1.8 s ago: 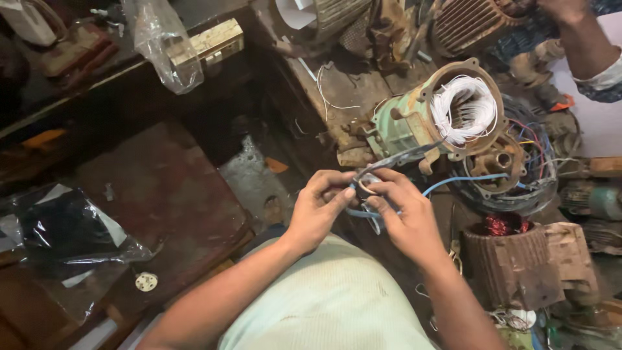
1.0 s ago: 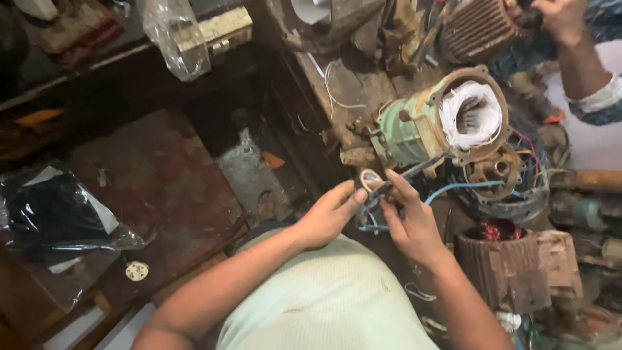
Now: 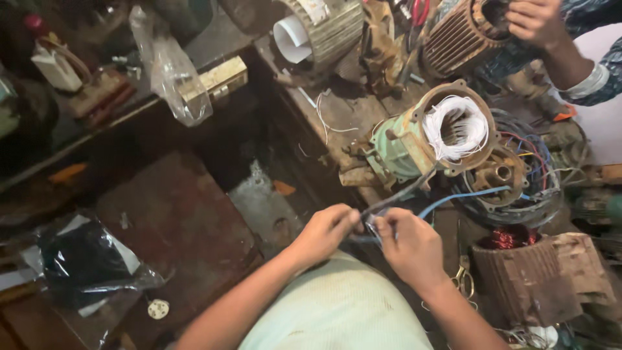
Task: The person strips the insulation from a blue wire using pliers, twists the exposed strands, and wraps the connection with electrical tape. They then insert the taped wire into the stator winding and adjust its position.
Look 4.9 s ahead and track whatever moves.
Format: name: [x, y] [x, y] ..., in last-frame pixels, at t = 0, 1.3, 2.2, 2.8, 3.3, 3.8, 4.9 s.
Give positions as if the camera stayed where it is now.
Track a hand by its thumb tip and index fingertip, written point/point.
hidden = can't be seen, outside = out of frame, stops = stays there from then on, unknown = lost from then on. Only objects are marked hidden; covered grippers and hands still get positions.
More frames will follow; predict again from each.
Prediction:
roll of black electrical tape: [374, 224] [369, 212] [363, 194] [362, 192] [374, 207] [365, 202] [370, 164]
blue wire with black taped end: [363, 216] [360, 207] [355, 212] [356, 210] [364, 198] [362, 208] [375, 182]
left hand: [360, 211]/[361, 221] [356, 207]/[359, 216] [359, 209]/[359, 211] [362, 208]/[358, 206] [359, 205]/[362, 197] [367, 193]/[365, 204] [378, 175]/[374, 180]
right hand: [379, 220]/[390, 216] [372, 219]/[383, 215] [381, 202]/[385, 196] [376, 202]/[378, 192] [382, 205]/[388, 201] [375, 210]/[386, 207] [412, 190]/[420, 184]

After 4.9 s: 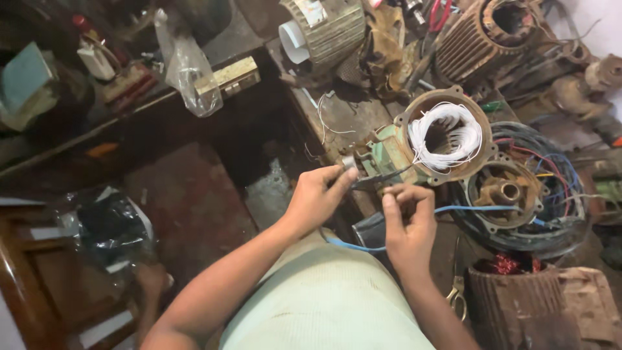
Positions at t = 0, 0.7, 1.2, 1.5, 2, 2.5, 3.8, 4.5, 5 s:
roll of black electrical tape: [349, 166] [360, 180] [370, 170] [371, 202] [374, 194] [369, 171] [378, 165] [380, 181] [388, 157]
blue wire with black taped end: [352, 185] [350, 188] [362, 184] [360, 190] [358, 194] [367, 185] [373, 178] [374, 180] [377, 171]
left hand: [354, 178]/[352, 183] [360, 173]/[354, 191] [367, 185]/[362, 183] [363, 185]/[359, 184] [366, 178]/[360, 190] [372, 174]/[363, 186] [381, 167]/[370, 174] [388, 166]/[375, 168] [388, 156]/[375, 164]
right hand: [383, 195]/[393, 190] [381, 203]/[389, 198] [401, 191]/[408, 185] [385, 204]/[393, 199] [374, 207]/[381, 200] [393, 194]/[402, 187] [391, 190]/[398, 186] [382, 193]/[394, 184] [397, 183]/[405, 176]

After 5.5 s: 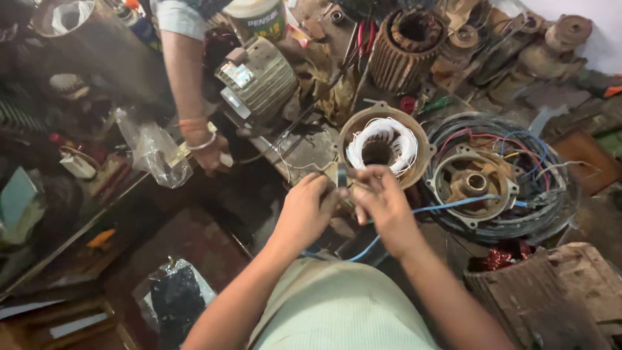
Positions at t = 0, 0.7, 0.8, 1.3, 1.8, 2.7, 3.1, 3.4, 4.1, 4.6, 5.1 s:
roll of black electrical tape: [342, 176] [335, 171] [373, 202] [338, 172] [350, 195] [359, 252] [361, 240] [351, 261] [323, 254] [296, 247] [303, 241]
blue wire with black taped end: [335, 197] [333, 195] [334, 197] [331, 197] [332, 194] [328, 195] [296, 210] [296, 210] [291, 239] [295, 233] [298, 237]
left hand: [339, 192]/[331, 192] [347, 182]/[338, 185] [347, 177]/[339, 186] [328, 214]/[341, 185] [339, 192]/[338, 181] [335, 200]/[335, 186] [343, 251]/[341, 236] [326, 249]/[322, 244] [283, 242]/[288, 242] [293, 245]/[293, 229] [294, 251]/[292, 229]
right hand: [363, 193]/[366, 180] [368, 188]/[371, 178] [359, 203]/[365, 193] [363, 175]/[357, 166] [358, 191]/[347, 194] [351, 269]/[359, 244] [353, 261]/[362, 253] [351, 286]/[358, 273] [333, 256]/[334, 254] [303, 266]/[302, 257] [311, 254]/[312, 242]

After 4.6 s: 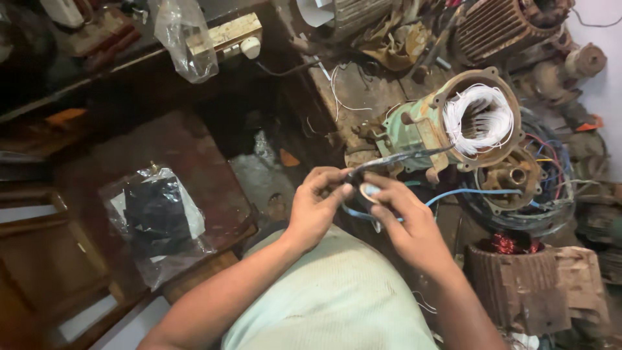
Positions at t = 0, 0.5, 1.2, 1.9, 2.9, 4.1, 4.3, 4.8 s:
roll of black electrical tape: [369, 192] [367, 187] [352, 173] [348, 182] [359, 181] [365, 180] [358, 163] [374, 203]
blue wire with black taped end: [351, 176] [356, 181] [361, 184] [357, 193] [360, 191] [358, 195] [356, 182] [362, 192]
left hand: [348, 187]/[350, 171] [352, 194]/[350, 171] [360, 188]/[365, 188] [362, 194]/[360, 195] [360, 181]/[361, 209] [358, 198]/[362, 190] [353, 181]/[353, 194] [359, 194]/[360, 185]
right hand: [375, 213]/[373, 203] [374, 202]/[375, 190] [373, 202]/[380, 171] [361, 195]/[370, 171] [385, 202]/[398, 202] [374, 196]/[381, 185] [385, 198]/[396, 196] [382, 199]/[395, 195]

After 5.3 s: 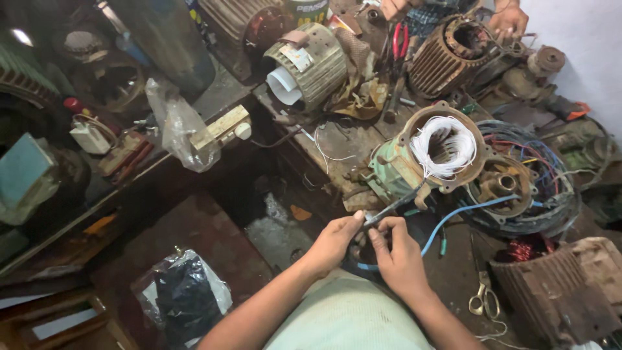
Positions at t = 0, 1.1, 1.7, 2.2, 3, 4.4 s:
roll of black electrical tape: [367, 226] [373, 198] [374, 209] [390, 232] [393, 211] [394, 211]
blue wire with black taped end: [363, 227] [376, 209] [370, 222] [375, 225] [372, 222] [384, 220]
left hand: [363, 213]/[367, 232] [369, 213]/[366, 214] [378, 223]/[372, 218] [371, 224]/[367, 216] [376, 231]/[372, 218] [386, 220]/[379, 209]
right hand: [374, 234]/[385, 229] [393, 216]/[399, 210] [394, 220]/[394, 210] [397, 226]/[404, 221] [408, 221]/[407, 212] [418, 210]/[419, 206]

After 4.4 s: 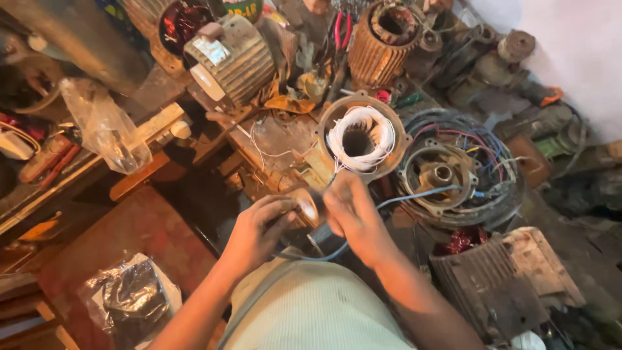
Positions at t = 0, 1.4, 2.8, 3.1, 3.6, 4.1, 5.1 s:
roll of black electrical tape: [304, 207] [310, 190] [317, 175] [319, 184] [317, 168] [338, 186] [320, 145]
blue wire with black taped end: [294, 217] [303, 205] [307, 189] [312, 193] [308, 184] [316, 184] [316, 173]
left hand: [295, 217]/[292, 206] [311, 209]/[304, 199] [316, 196]/[311, 186] [319, 178]/[308, 188] [319, 186]/[311, 179] [320, 182]/[313, 177] [332, 160]/[321, 167]
right hand: [328, 205]/[331, 201] [336, 193]/[337, 191] [347, 171]/[344, 167] [339, 192]/[346, 186] [349, 167]/[348, 163] [347, 172]/[352, 168] [352, 170]/[357, 164]

